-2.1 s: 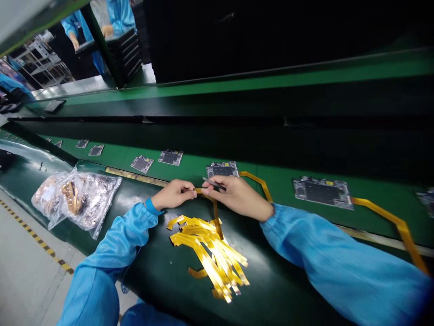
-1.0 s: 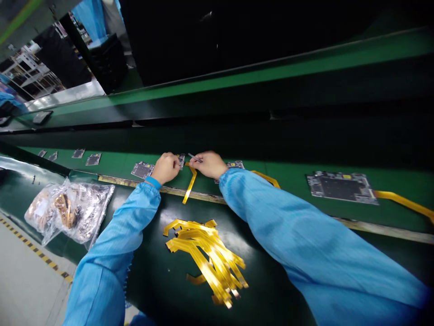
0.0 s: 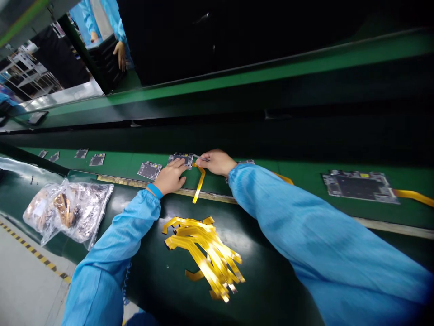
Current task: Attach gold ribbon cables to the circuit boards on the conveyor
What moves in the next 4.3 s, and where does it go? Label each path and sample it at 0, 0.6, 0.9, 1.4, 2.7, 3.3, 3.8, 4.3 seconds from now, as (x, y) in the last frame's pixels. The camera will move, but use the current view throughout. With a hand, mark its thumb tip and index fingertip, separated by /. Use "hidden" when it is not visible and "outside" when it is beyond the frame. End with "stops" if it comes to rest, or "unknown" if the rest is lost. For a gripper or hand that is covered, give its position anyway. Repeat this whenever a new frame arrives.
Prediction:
gold ribbon cable: (201, 178) (211, 179) (213, 184) (222, 188) (247, 178) stops
gold ribbon cable: hidden hidden hidden hidden (169, 220) (211, 193) (217, 195) (220, 195)
small gray stick tool: (202, 158) (210, 158) (208, 160) hidden (171, 209) (213, 174) (221, 175) (220, 173)
left hand: (183, 177)/(188, 168) (202, 181)/(199, 167) (204, 181)/(201, 167) (198, 179)/(200, 170) (163, 184)/(165, 184) (187, 178)/(185, 182) (191, 178)/(191, 180) (194, 178)/(196, 175)
right hand: (195, 163)/(197, 166) (201, 161)/(202, 164) (201, 160)/(199, 162) (208, 164)/(208, 166) (165, 215)/(168, 215) (198, 175)/(202, 179) (205, 177)/(208, 181) (209, 176)/(211, 179)

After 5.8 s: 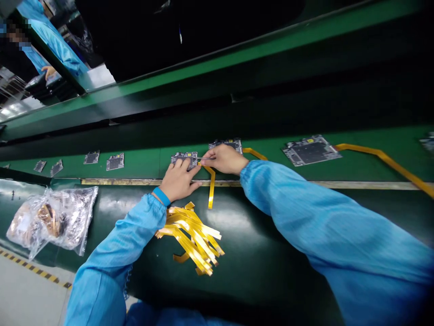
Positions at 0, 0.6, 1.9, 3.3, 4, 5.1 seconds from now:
gold ribbon cable: (212, 179) (223, 187) (263, 191) stops
gold ribbon cable: hidden hidden (194, 211) (192, 193) (192, 200) (186, 188)
small gray stick tool: (209, 157) hidden (203, 198) (212, 177) (201, 189) (202, 192)
left hand: (200, 183)/(199, 166) (211, 181)/(206, 166) (187, 209)/(188, 211) (191, 201)/(195, 211) (203, 201)/(199, 208) (191, 197)/(191, 202)
right hand: (200, 162)/(200, 163) (206, 161)/(206, 162) (194, 203)/(201, 205) (195, 179)/(205, 183) (184, 199)/(195, 199) (190, 191)/(189, 194)

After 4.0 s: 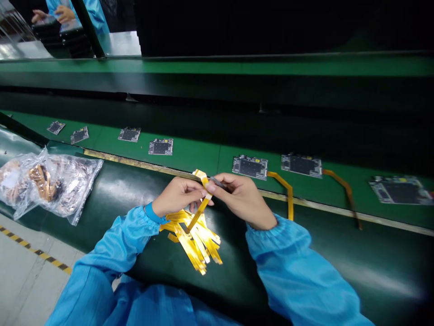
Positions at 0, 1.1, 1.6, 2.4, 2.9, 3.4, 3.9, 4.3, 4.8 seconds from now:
gold ribbon cable: (205, 192) (198, 180) (196, 180) (195, 180) (196, 182) (198, 182) (198, 181) (197, 179) (209, 184)
small gray stick tool: (219, 183) (216, 186) (206, 188) (207, 187) (202, 190) (217, 186) (205, 191) (203, 195) (225, 185)
left hand: (218, 195)/(207, 201) (200, 189)/(199, 195) (197, 190)/(186, 196) (194, 188)/(185, 194) (193, 191)/(186, 196) (202, 190)/(191, 196) (203, 181)/(197, 180) (204, 183)/(199, 184) (213, 195)/(211, 195)
right hand: (201, 188)/(207, 191) (204, 183)/(200, 186) (203, 187)/(194, 187) (201, 186)/(193, 185) (202, 189)/(193, 189) (202, 184)/(200, 187) (206, 187)/(199, 189) (202, 190)/(197, 192) (206, 189)/(211, 188)

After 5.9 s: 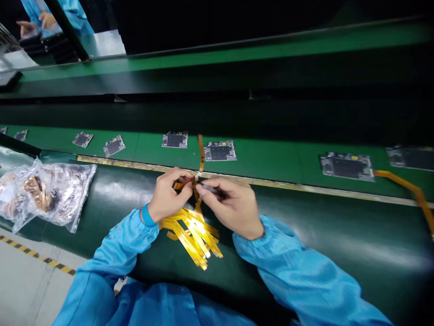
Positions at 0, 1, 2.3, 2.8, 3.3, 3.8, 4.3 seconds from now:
gold ribbon cable: (199, 179) (213, 170) (365, 144) outside hidden hidden hidden
gold ribbon cable: (182, 186) (179, 180) (104, 167) (107, 173) stops
small gray stick tool: (211, 189) (240, 160) outside outside hidden hidden hidden
dark circuit board: (219, 151) (219, 151) (219, 151) (219, 151) (219, 151) (393, 150) outside
dark circuit board: (175, 140) (175, 140) (175, 140) (229, 136) (243, 133) (307, 144) (343, 148)
left hand: (190, 184)/(193, 184) (195, 179)/(183, 188) (108, 196)/(100, 194) (198, 154)/(204, 140) (214, 143)/(215, 133) (256, 156)/(258, 141) (274, 159)/(280, 142)
right hand: (194, 187)/(197, 191) (225, 163)/(227, 174) (370, 133)/(397, 148) outside unknown

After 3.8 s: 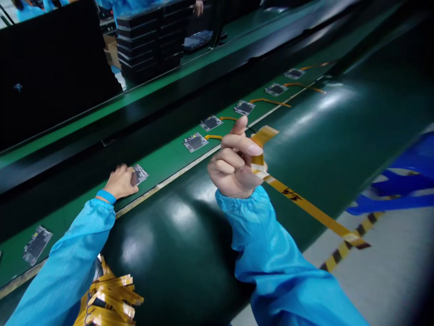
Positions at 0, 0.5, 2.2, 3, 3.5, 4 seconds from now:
gold ribbon cable: (285, 190) (295, 197) (103, 233) (119, 211) (123, 209) (124, 208)
small gray stick tool: hidden hidden (104, 211) (108, 191) (112, 190) (115, 188)
dark circuit board: (38, 245) (38, 245) (96, 213) (105, 203) (108, 204) (112, 202)
left hand: (135, 186)/(132, 174) (142, 183)/(141, 170) (82, 230)/(86, 212) (93, 218)/(100, 207) (97, 217)/(105, 205) (102, 213)/(110, 202)
right hand: (235, 138)/(229, 122) (250, 139)/(227, 121) (85, 236)/(111, 230) (105, 204)/(106, 205) (109, 201)/(110, 203) (111, 200)/(112, 201)

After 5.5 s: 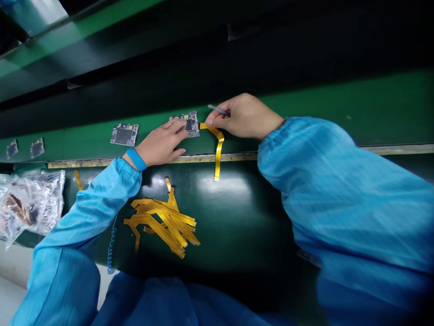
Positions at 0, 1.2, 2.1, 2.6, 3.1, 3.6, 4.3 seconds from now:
gold ribbon cable: (220, 143) (235, 143) (239, 143) (244, 142) (252, 141) (261, 141) (281, 152)
small gray stick tool: (218, 110) (232, 109) (233, 110) (242, 111) (254, 106) (262, 104) hidden
dark circuit board: (186, 125) (198, 125) (199, 123) (206, 121) (214, 121) (221, 120) (232, 117)
left hand: (181, 150)/(189, 137) (184, 150)/(196, 138) (221, 156)/(225, 128) (233, 155)/(231, 126) (236, 155)/(237, 132) (250, 154)/(247, 124) (263, 152)/(260, 122)
right hand: (202, 125)/(206, 125) (218, 121)/(215, 126) (226, 119)/(223, 126) (232, 121)/(230, 126) (237, 120)/(240, 125) (248, 117)/(249, 124) (257, 116)/(260, 121)

